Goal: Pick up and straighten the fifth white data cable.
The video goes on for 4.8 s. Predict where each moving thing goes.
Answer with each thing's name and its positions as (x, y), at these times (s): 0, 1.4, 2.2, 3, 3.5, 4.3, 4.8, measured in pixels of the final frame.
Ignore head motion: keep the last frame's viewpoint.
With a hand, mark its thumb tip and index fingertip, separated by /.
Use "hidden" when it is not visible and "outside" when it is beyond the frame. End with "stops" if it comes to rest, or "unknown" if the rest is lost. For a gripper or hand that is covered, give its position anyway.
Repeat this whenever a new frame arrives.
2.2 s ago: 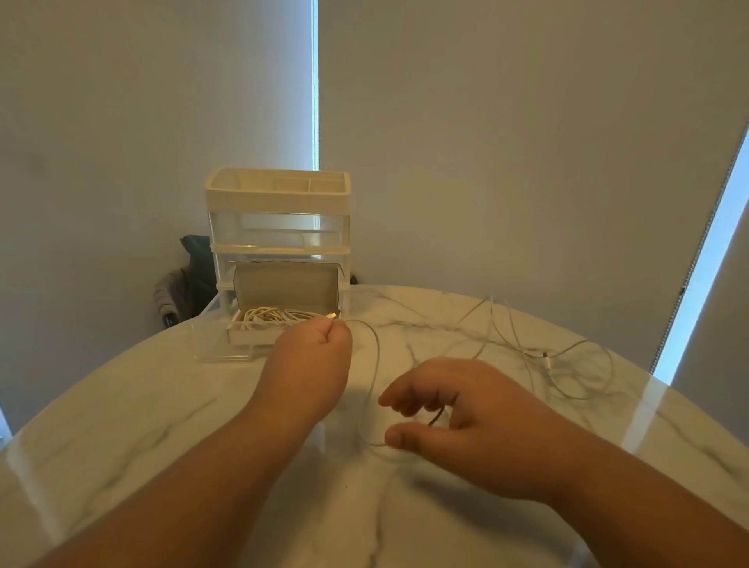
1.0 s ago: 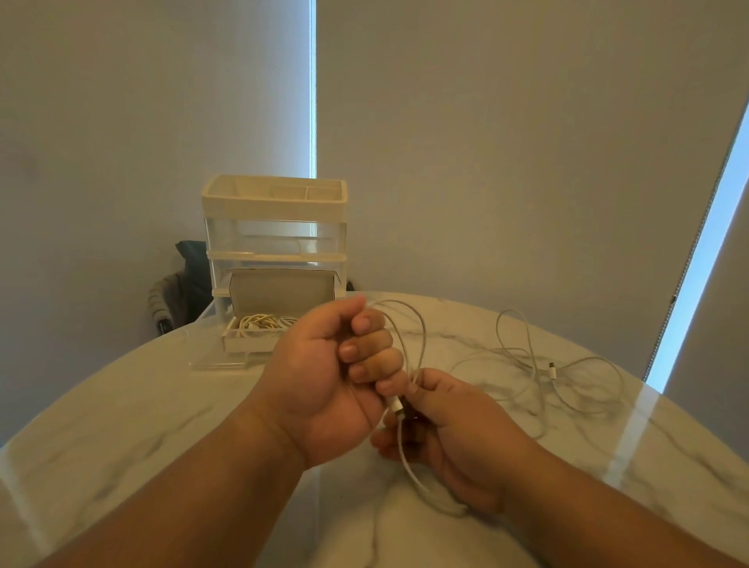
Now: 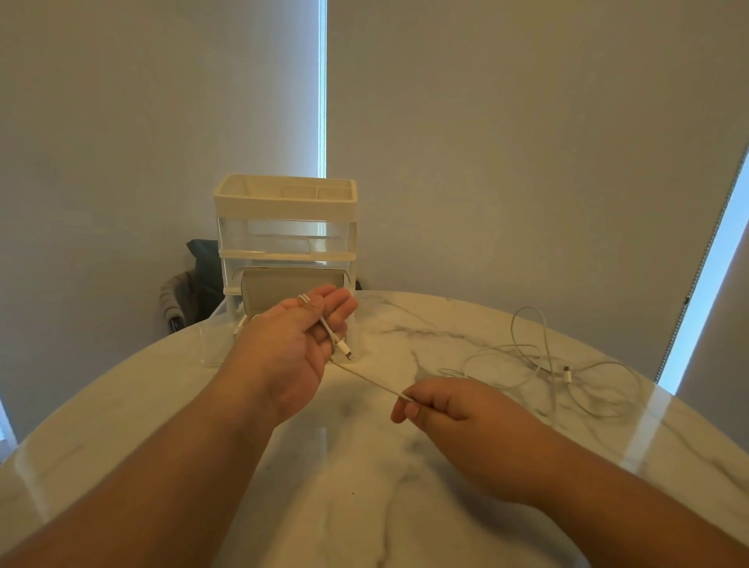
white data cable: (377, 384) (414, 376) (420, 390) (413, 396) (421, 382) (418, 393) (417, 396)
left hand: (320, 300)/(336, 287) (412, 361)/(408, 393) (421, 402)/(427, 420) (421, 407)/(425, 423) (425, 390)/(440, 415) (420, 412)/(430, 417) (415, 409)/(430, 424)
right hand: (403, 400)/(394, 424) (423, 373)/(412, 384) (430, 378)/(426, 387) (424, 382)/(413, 387) (431, 371)/(429, 381) (433, 373)/(430, 379) (428, 378)/(425, 385)

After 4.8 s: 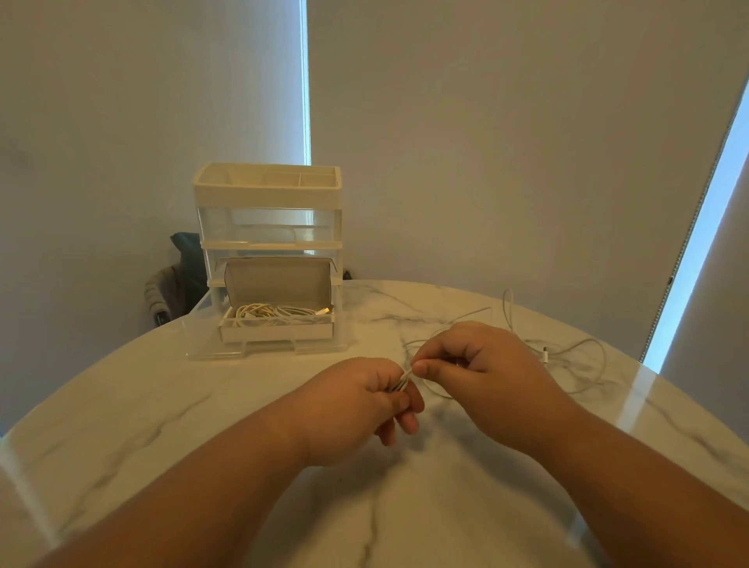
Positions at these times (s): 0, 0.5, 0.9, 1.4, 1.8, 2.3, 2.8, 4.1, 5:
white data cable: (403, 381) (411, 355) (390, 387) (387, 366) (351, 329) (338, 346) (357, 356) (418, 366) (399, 374)
left hand: (401, 394)/(416, 409) (422, 365)/(438, 391) (422, 335)/(447, 359) (400, 324)/(430, 312) (340, 286)/(364, 275) (322, 294)/(349, 289) (362, 308)/(372, 295) (400, 348)/(406, 381) (408, 383)/(420, 400)
right hand: (414, 363)/(410, 370) (432, 337)/(422, 348) (412, 338)/(403, 383) (383, 437)/(372, 431) (353, 429)/(327, 408) (377, 387)/(362, 388) (370, 393)/(375, 407) (399, 373)/(397, 378) (401, 373)/(402, 381)

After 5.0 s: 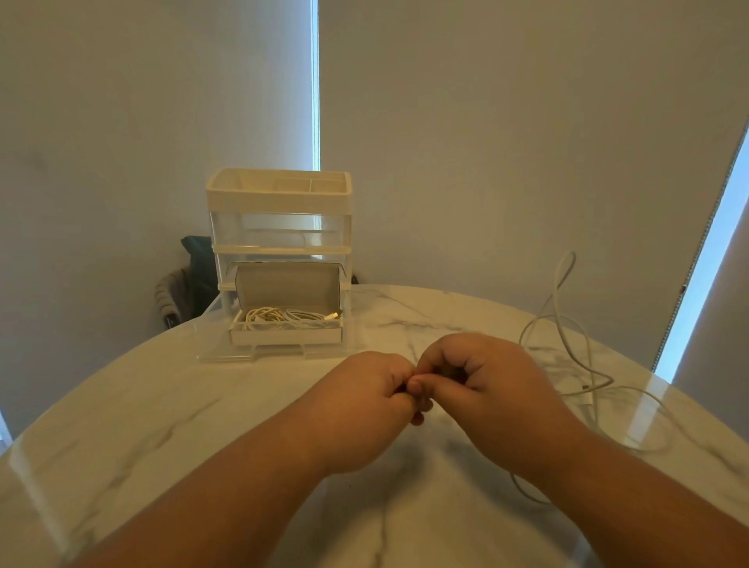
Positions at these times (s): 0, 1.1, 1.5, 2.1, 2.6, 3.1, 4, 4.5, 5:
white data cable: (410, 381) (418, 375) (417, 385) (434, 390) (421, 376) (390, 341) (360, 337) (370, 367) (352, 374)
left hand: (419, 391)/(430, 407) (423, 385)/(428, 404) (425, 392)/(423, 415) (413, 404)/(424, 429) (421, 380)/(419, 426) (362, 300)/(383, 308) (364, 297)/(369, 280) (381, 311)/(393, 298) (359, 304)/(372, 291)
right hand: (412, 380)/(413, 388) (420, 374)/(410, 381) (422, 385)/(398, 366) (417, 406)/(395, 384) (434, 375)/(432, 380) (417, 374)/(415, 378) (401, 423)/(391, 431) (408, 374)/(405, 382) (404, 400)/(397, 405)

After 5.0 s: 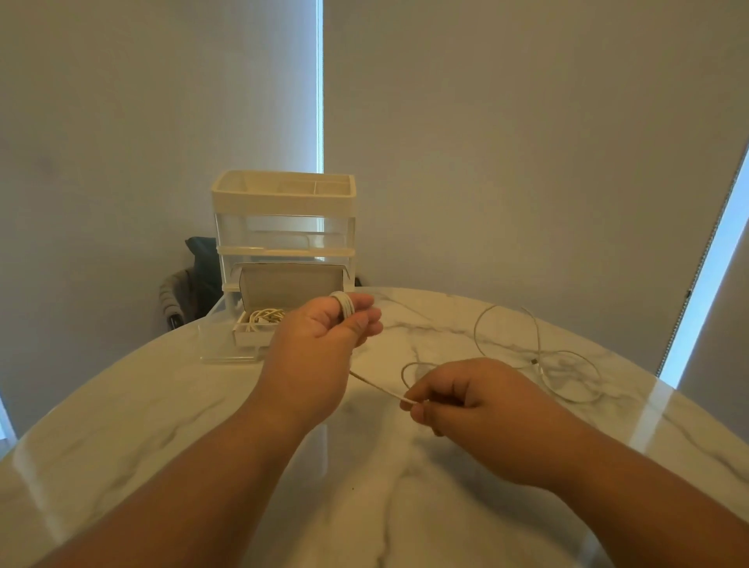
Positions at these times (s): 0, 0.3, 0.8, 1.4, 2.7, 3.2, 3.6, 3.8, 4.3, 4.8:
white data cable: (357, 376) (398, 369) (424, 360) (421, 356) (368, 346) (364, 338) (368, 351) (361, 339) (391, 319) (410, 362)
left hand: (364, 306)/(377, 293) (394, 335)/(414, 337) (424, 362)/(432, 384) (414, 351)/(404, 392) (360, 303)/(377, 288) (359, 296)/(370, 282) (369, 301)/(381, 288) (362, 294)/(376, 282) (405, 326)/(409, 340) (409, 362)/(392, 388)
right hand: (408, 402)/(401, 408) (419, 366)/(414, 377) (438, 347)/(432, 355) (440, 355)/(429, 352) (397, 418)/(391, 430) (384, 418)/(367, 429) (414, 377)/(396, 391) (410, 368)/(386, 380) (435, 357)/(398, 355) (453, 357)/(445, 346)

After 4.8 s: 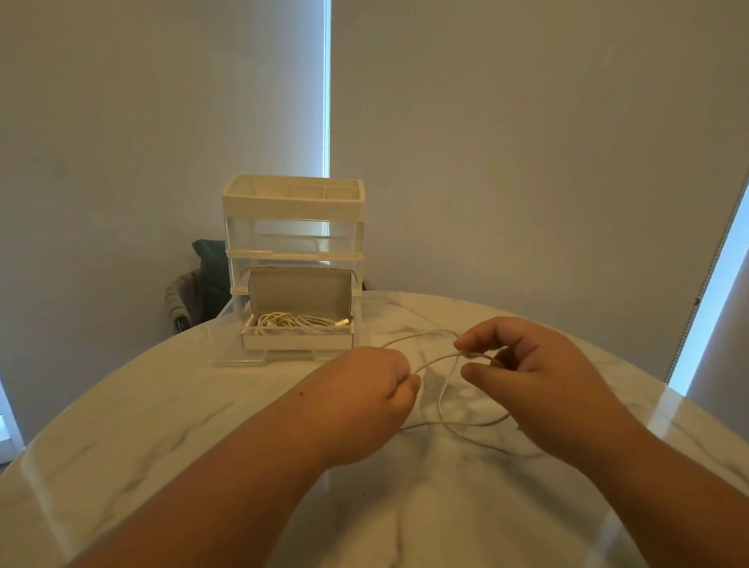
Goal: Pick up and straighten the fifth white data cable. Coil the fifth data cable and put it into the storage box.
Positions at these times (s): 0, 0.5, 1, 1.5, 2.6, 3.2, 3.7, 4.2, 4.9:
white data cable: (421, 368) (434, 374) (442, 396) (405, 331) (365, 341) (360, 294) (411, 386) (454, 365) (399, 400)
left hand: (421, 368)/(403, 394) (435, 374)/(414, 404) (445, 348)/(424, 396) (373, 280)/(376, 307) (346, 279)/(366, 271) (372, 291)/(390, 285) (400, 342)/(416, 346) (429, 344)/(417, 376) (398, 373)/(393, 386)
right hand: (465, 363)/(457, 352) (452, 357)/(454, 364) (456, 347)/(442, 358) (459, 363)/(446, 359) (404, 424)/(370, 396) (411, 423)/(381, 408) (456, 376)/(383, 409) (482, 335)/(412, 369) (426, 408)/(401, 411)

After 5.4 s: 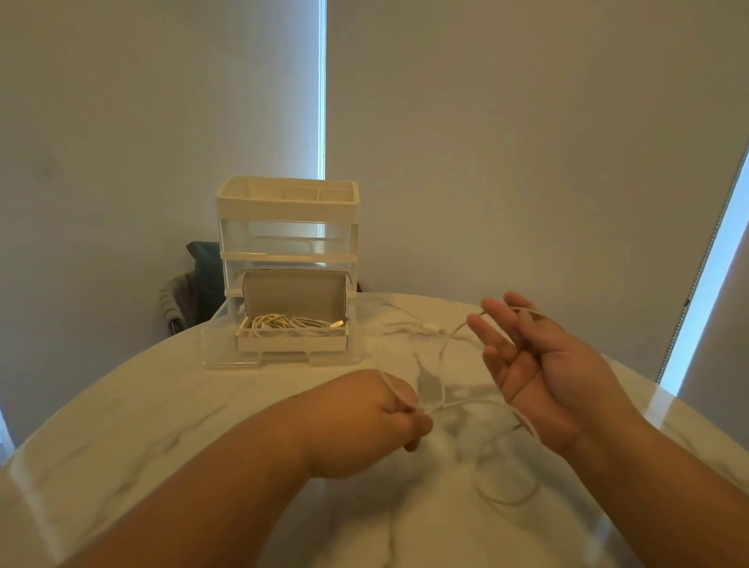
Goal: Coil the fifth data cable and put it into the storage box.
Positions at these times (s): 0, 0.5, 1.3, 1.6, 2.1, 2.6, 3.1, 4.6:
white data cable: (427, 410) (382, 320) (402, 348) (440, 396) (377, 350) (354, 339) (357, 303) (453, 383)
left hand: (432, 413)/(414, 446) (378, 319)/(389, 356) (397, 353)/(398, 395) (439, 364)/(435, 407) (370, 280)/(393, 293) (346, 288)/(375, 284) (374, 303)/(396, 299) (441, 333)/(442, 381)
right hand: (516, 312)/(500, 297) (499, 320)/(434, 376) (475, 333)/(503, 259) (494, 336)/(462, 310) (417, 407)/(387, 407) (404, 428)/(383, 425) (418, 376)/(403, 377) (468, 330)/(452, 352)

